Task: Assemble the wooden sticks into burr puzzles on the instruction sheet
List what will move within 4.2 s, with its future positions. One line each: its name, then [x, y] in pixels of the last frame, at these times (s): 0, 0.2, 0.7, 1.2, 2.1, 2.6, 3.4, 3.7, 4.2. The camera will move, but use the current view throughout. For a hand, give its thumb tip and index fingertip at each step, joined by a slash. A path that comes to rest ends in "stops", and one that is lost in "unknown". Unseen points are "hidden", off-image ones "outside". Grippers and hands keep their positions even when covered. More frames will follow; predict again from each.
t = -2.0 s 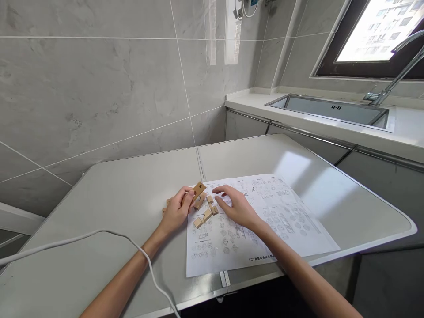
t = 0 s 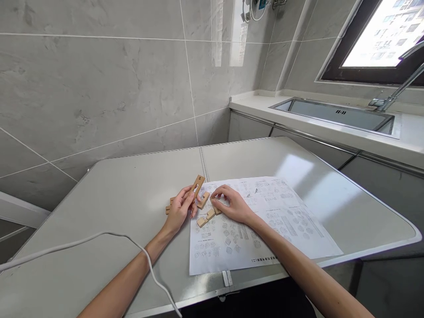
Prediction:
dark slotted wooden slat: [195, 189] [189, 184] [201, 195] [211, 195] [211, 195] [209, 194] [226, 178] [226, 179] [230, 178]
dark slotted wooden slat: [172, 201] [172, 201] [172, 201] [172, 201] [183, 197] [178, 191] hidden [272, 302] hidden
dark slotted wooden slat: [169, 210] [169, 210] [169, 210] [169, 210] [181, 205] [177, 194] [261, 244] [245, 237] [262, 275]
left hand: [196, 193]/[199, 188] [184, 188]/[188, 186] [198, 199]/[201, 196] [202, 223]/[202, 219] [180, 209]/[180, 201] [176, 202]/[175, 199] [270, 273]/[254, 258] [256, 257]/[243, 243] [277, 294]/[262, 274]
right hand: [214, 200]/[212, 199] [214, 203]/[211, 199] [211, 204]/[209, 196] [220, 188]/[217, 193] [220, 187]/[217, 194] [218, 188]/[215, 194] [233, 176]/[230, 181] [235, 177]/[232, 181] [238, 177]/[236, 180]

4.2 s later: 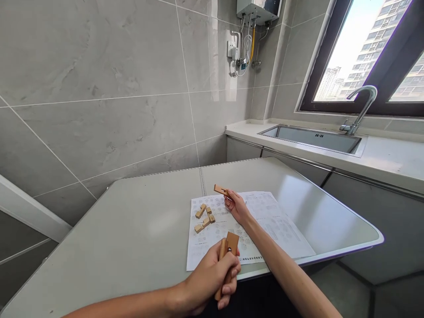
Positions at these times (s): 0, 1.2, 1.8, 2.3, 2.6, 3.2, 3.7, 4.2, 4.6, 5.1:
dark slotted wooden slat: [223, 250] [211, 203] [212, 201] [223, 197] [223, 195] [220, 199] [215, 198] stops
dark slotted wooden slat: [231, 246] [206, 198] [204, 198] [208, 198] [225, 218] [206, 199] stops
left hand: [241, 261]/[236, 254] [207, 194]/[214, 197] [213, 196]/[212, 199] [214, 200]/[217, 207] [230, 218]/[231, 229] [209, 197]/[212, 205] [215, 202]/[212, 208] stops
right hand: [228, 190]/[228, 194] [222, 193]/[220, 196] [219, 197]/[217, 200] [228, 190]/[227, 195] [229, 189]/[231, 195] [226, 191]/[226, 197] [227, 189]/[227, 194] [221, 195]/[218, 191] stops

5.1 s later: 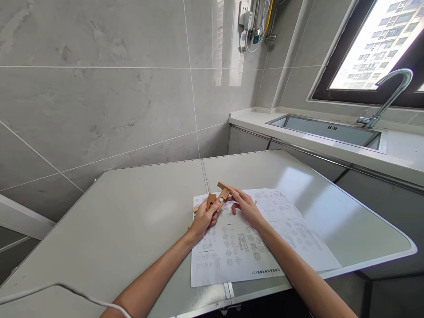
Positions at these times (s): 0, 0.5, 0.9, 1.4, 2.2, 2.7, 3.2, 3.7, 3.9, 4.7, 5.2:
dark slotted wooden slat: [227, 189] [228, 189] [228, 190] [227, 191] [224, 195] [222, 197] [221, 197] [226, 199] [226, 202] [221, 194] [217, 194]
dark slotted wooden slat: [211, 201] [211, 202] [211, 203] [211, 202] [211, 202] [212, 202] [213, 203] [218, 208] [219, 210] [247, 189] [246, 187]
left hand: [222, 202]/[216, 206] [223, 202]/[215, 208] [223, 202]/[215, 208] [223, 203]/[217, 208] [222, 202]/[216, 207] [222, 202]/[219, 205] [223, 203]/[222, 206] [225, 209]/[228, 202] [228, 211]/[228, 213] [220, 200]/[220, 205] [220, 201]/[221, 204]
right hand: [232, 190]/[224, 187] [230, 193]/[225, 187] [230, 195]/[224, 187] [231, 196]/[224, 188] [227, 201]/[220, 191] [226, 203]/[219, 194] [227, 201]/[224, 186] [223, 207]/[219, 200] [223, 206]/[222, 205] [251, 182]/[250, 188] [247, 182]/[242, 183]

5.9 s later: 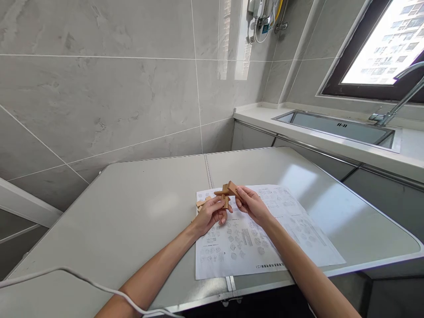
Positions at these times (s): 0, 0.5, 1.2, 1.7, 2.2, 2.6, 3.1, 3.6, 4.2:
dark slotted wooden slat: [224, 193] [223, 195] [222, 195] [223, 195] [223, 195] [234, 183] [269, 183] [286, 187] [287, 189]
dark slotted wooden slat: [226, 196] [226, 200] [226, 198] [225, 196] [225, 193] [234, 183] [267, 179] [284, 186] [286, 189]
dark slotted wooden slat: [235, 190] [231, 192] [224, 194] [222, 195] [223, 195] [234, 184] [269, 183] [283, 186] [285, 188]
left hand: [227, 201]/[229, 205] [228, 203]/[229, 207] [229, 203]/[234, 212] [226, 200]/[227, 211] [221, 193]/[223, 207] [219, 192]/[224, 211] [222, 194]/[225, 211] [232, 205]/[229, 218] [239, 213]/[233, 224]
right hand: [237, 186]/[230, 193] [236, 188]/[230, 194] [230, 193]/[226, 195] [231, 193]/[229, 195] [230, 193]/[233, 206] [239, 184]/[242, 196] [267, 175]/[266, 186] [274, 176]/[271, 186] [245, 190]/[248, 198]

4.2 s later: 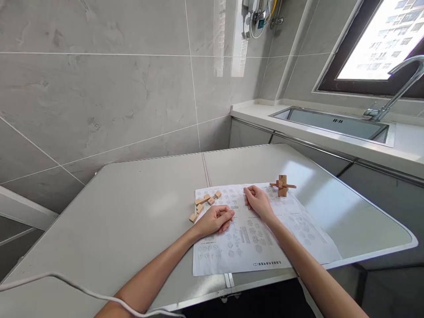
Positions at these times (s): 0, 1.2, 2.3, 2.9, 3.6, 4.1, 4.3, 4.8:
light notched wooden stick: [196, 213] [199, 209] [198, 198] [213, 215] [226, 199] [226, 201] [228, 201] [223, 210]
light notched wooden stick: [215, 198] [215, 198] [220, 194] [225, 206] [228, 184] [227, 183] [229, 182] [214, 194]
left hand: [236, 211]/[231, 222] [206, 215]/[196, 207] [197, 197]/[197, 205] [214, 211]/[219, 221] [203, 206]/[201, 197] [202, 206]/[207, 202] stops
right hand: [243, 188]/[245, 196] [233, 199]/[232, 201] [220, 197]/[222, 196] [227, 211]/[219, 211] [231, 188]/[231, 196] [231, 187]/[228, 193] [232, 186]/[227, 189] [221, 194]/[219, 197]

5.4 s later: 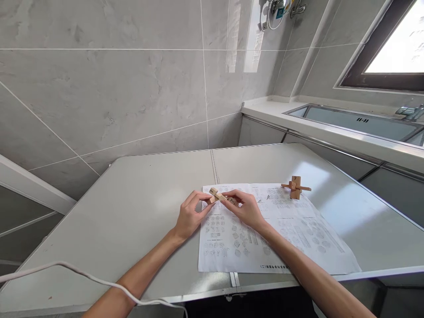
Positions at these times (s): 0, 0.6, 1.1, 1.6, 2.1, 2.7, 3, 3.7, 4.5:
light notched wooden stick: [233, 202] [229, 207] [231, 211] [234, 214] [236, 217] [232, 221] [233, 224] [234, 226] [227, 198]
left hand: [213, 203]/[213, 201] [214, 205]/[215, 200] [215, 204]/[216, 199] [213, 200]/[213, 194] stops
right hand: [222, 200]/[222, 198] [220, 206]/[221, 207] [219, 208]/[218, 209] [219, 206]/[217, 202] [227, 192]/[230, 213] [221, 201]/[225, 214] [219, 204]/[223, 217] [219, 206]/[227, 219] [228, 195]/[225, 193]

